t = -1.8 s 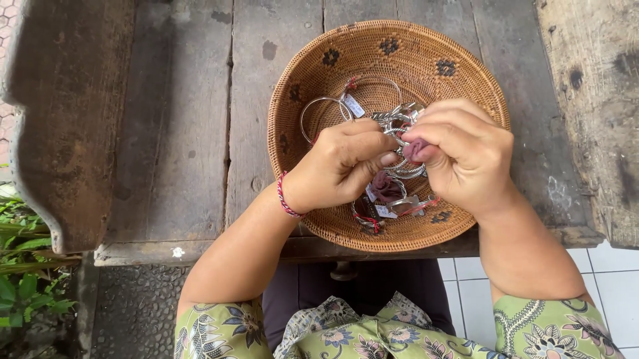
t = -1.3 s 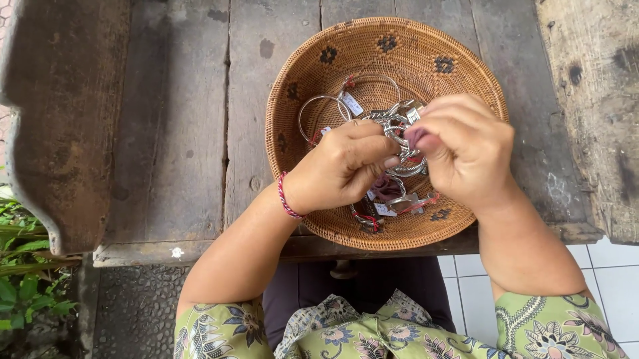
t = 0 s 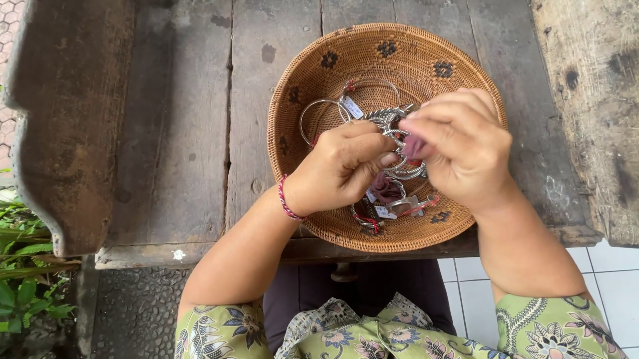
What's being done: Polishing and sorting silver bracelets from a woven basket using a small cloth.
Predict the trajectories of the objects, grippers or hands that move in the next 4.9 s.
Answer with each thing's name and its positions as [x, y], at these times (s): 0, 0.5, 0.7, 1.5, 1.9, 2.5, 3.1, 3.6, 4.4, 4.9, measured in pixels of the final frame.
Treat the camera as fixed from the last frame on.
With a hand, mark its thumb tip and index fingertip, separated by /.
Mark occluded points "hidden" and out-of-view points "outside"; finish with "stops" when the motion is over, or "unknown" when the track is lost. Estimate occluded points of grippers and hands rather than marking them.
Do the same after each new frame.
small maroon polishing cloth: [415, 147] [410, 158] [423, 133] [417, 155] [416, 153] [418, 134] [417, 140] [435, 149] [459, 130] [411, 148]
twisted silver cuff bracelet: [395, 135] [392, 133] [396, 133] [395, 134] [395, 133] [398, 135] [396, 136] [402, 135] [408, 143] [400, 138]
left hand: [393, 156]/[376, 166] [389, 157]/[374, 166] [390, 156]/[381, 164] [389, 154]/[376, 166] [391, 155]/[373, 167] [385, 150]/[380, 159] [390, 155]/[379, 162] [392, 158]/[378, 169] [388, 149]/[391, 156] [390, 150]/[384, 161]
right hand: [406, 131]/[403, 125] [399, 156]/[399, 136] [416, 133]/[412, 117] [399, 144]/[405, 130] [400, 151]/[403, 130] [419, 135]/[408, 116] [411, 137]/[404, 122] [435, 144]/[417, 123] [456, 127]/[434, 110] [407, 151]/[403, 129]

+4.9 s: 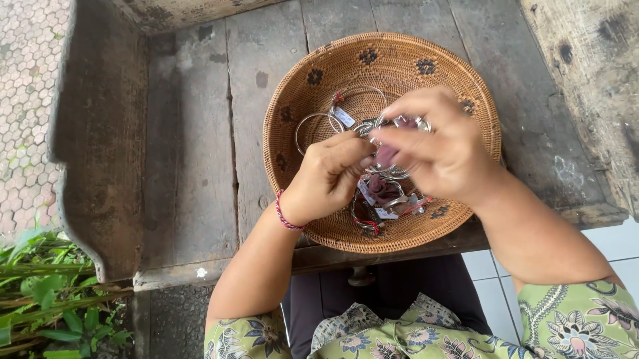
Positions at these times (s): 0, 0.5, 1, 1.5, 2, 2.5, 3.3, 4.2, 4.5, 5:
small maroon polishing cloth: [387, 153] [389, 142] [376, 157] [426, 118] [398, 129] [407, 131] [399, 128] [385, 146] [378, 151] [393, 139]
twisted silver cuff bracelet: [377, 145] [377, 146] [370, 142] [392, 138] [381, 141] [384, 142] [383, 142] [373, 143] [370, 146] [375, 141]
left hand: [369, 157]/[367, 167] [367, 155]/[366, 164] [365, 156]/[373, 163] [361, 149]/[373, 148] [363, 152]/[368, 154] [366, 148]/[373, 147] [366, 152]/[373, 160] [355, 152]/[366, 156] [346, 161]/[366, 162] [361, 151]/[363, 158]
right hand: [385, 156]/[377, 136] [391, 140]/[379, 126] [374, 162]/[365, 140] [422, 117]/[414, 130] [393, 128]/[388, 119] [401, 133]/[401, 135] [393, 136]/[393, 121] [381, 137]/[376, 134] [374, 155]/[373, 140] [389, 140]/[383, 129]

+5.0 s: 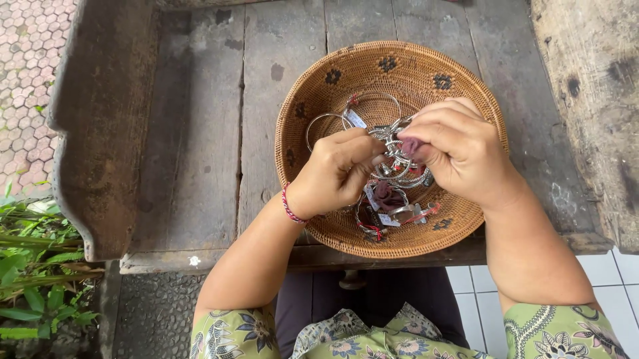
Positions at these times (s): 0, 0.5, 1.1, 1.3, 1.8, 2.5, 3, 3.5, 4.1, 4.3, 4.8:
small maroon polishing cloth: [411, 148] [413, 149] [402, 141] [398, 132] [392, 136] [396, 135] [413, 117] [403, 133] [409, 131] [400, 132] [400, 136]
twisted silver cuff bracelet: [393, 148] [391, 143] [390, 148] [389, 128] [384, 133] [387, 127] [393, 123] [390, 125] [391, 122] [387, 123] [383, 124]
left hand: [378, 156]/[378, 163] [373, 152]/[378, 163] [386, 155]/[380, 155] [384, 127]/[383, 134] [380, 132]/[374, 145] [381, 130]/[380, 142] [376, 125]/[372, 138] [382, 126]/[379, 136] [384, 136]/[379, 143] stops
right hand: [409, 149]/[402, 137] [407, 153]/[400, 141] [402, 147]/[404, 142] [394, 134]/[388, 118] [386, 131]/[389, 126] [392, 131]/[386, 118] [409, 115]/[406, 108] [400, 136]/[393, 116] [404, 129]/[402, 129] [400, 134]/[392, 122] [397, 136]/[388, 124]

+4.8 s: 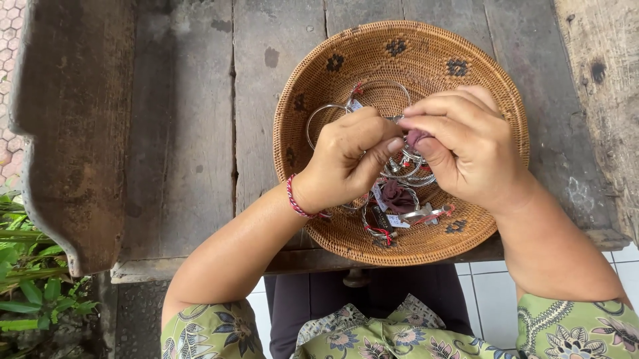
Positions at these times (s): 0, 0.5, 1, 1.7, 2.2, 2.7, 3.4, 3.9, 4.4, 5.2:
small maroon polishing cloth: [417, 139] [426, 129] [433, 134] [433, 126] [409, 140] [433, 118] [425, 132] [409, 142] [417, 140] [431, 133]
twisted silver cuff bracelet: [398, 125] [403, 125] [409, 132] [409, 136] [396, 132] [408, 134] [407, 137] [398, 135] [402, 140] [405, 136]
right hand: [415, 140]/[403, 124] [427, 127]/[416, 123] [434, 134]/[423, 133] [435, 124]/[420, 120] [405, 147]/[401, 126] [433, 116]/[422, 110] [424, 128]/[413, 122] [401, 152]/[396, 128] [414, 142]/[407, 139] [426, 135]/[418, 131]

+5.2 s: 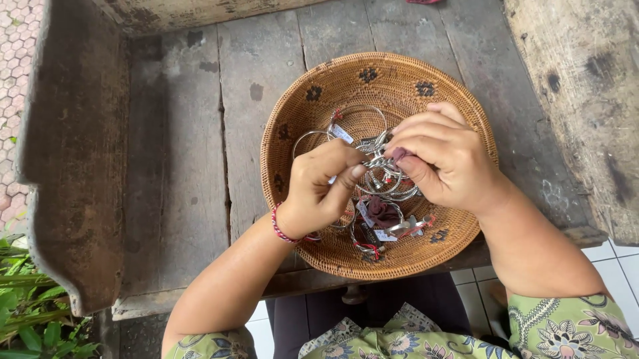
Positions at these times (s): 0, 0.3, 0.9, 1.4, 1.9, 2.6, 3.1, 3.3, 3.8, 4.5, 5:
small maroon polishing cloth: [400, 156] [406, 155] [413, 164] [378, 163] [381, 133] [379, 141] [382, 140] [385, 139] [378, 129] [380, 105] [373, 116]
twisted silver cuff bracelet: [376, 161] [382, 157] [392, 155] [363, 152] [364, 125] [362, 132] [366, 135] [367, 135] [362, 125] [367, 116] [361, 110]
left hand: [360, 167]/[366, 173] [364, 157]/[373, 164] [391, 175]/[388, 182] [353, 153]/[355, 158] [359, 133]/[364, 130] [355, 140]/[364, 144] [355, 142]/[365, 142] [357, 146]/[360, 147] [360, 138]/[361, 142] [358, 125]/[371, 128] [355, 127]/[356, 129]
right hand: [395, 158]/[389, 154] [402, 160]/[394, 160] [412, 174]/[392, 159] [377, 169]/[369, 150] [376, 136]/[370, 135] [375, 145]/[366, 132] [375, 146]/[373, 133] [379, 147]/[377, 133] [374, 129]/[373, 123] [378, 107]/[379, 112] [368, 121]/[362, 103]

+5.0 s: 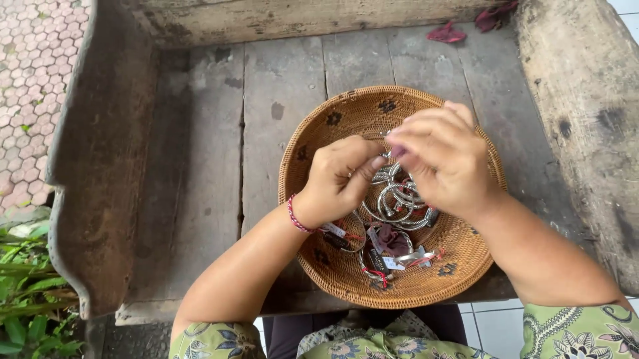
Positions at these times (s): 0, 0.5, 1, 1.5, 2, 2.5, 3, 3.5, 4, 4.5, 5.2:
small maroon polishing cloth: [398, 153] [395, 156] [399, 151] [396, 153] [396, 152] [397, 147] [391, 165] [400, 152] [389, 168] [410, 150] [403, 150]
twisted silver cuff bracelet: [387, 146] [389, 143] [390, 149] [391, 150] [388, 146] [377, 131] [385, 143] [381, 148] [379, 147] [382, 156] [384, 153]
left hand: [381, 162]/[381, 162] [384, 164]/[387, 165] [383, 163]/[385, 165] [386, 167]/[386, 172] [383, 167]/[385, 169] [390, 155]/[394, 144] [381, 167]/[372, 181] [371, 168]/[374, 184] [380, 165]/[362, 184] [362, 156]/[367, 169] [380, 162]/[369, 177]
right hand: [393, 156]/[389, 139] [389, 158]/[386, 143] [399, 153]/[391, 136] [399, 154]/[403, 159] [395, 150]/[402, 158] [393, 149]/[395, 155] [392, 156]/[382, 140] [405, 153]/[394, 130] [393, 176]/[381, 145] [406, 151]/[399, 156] [407, 152]/[395, 124]

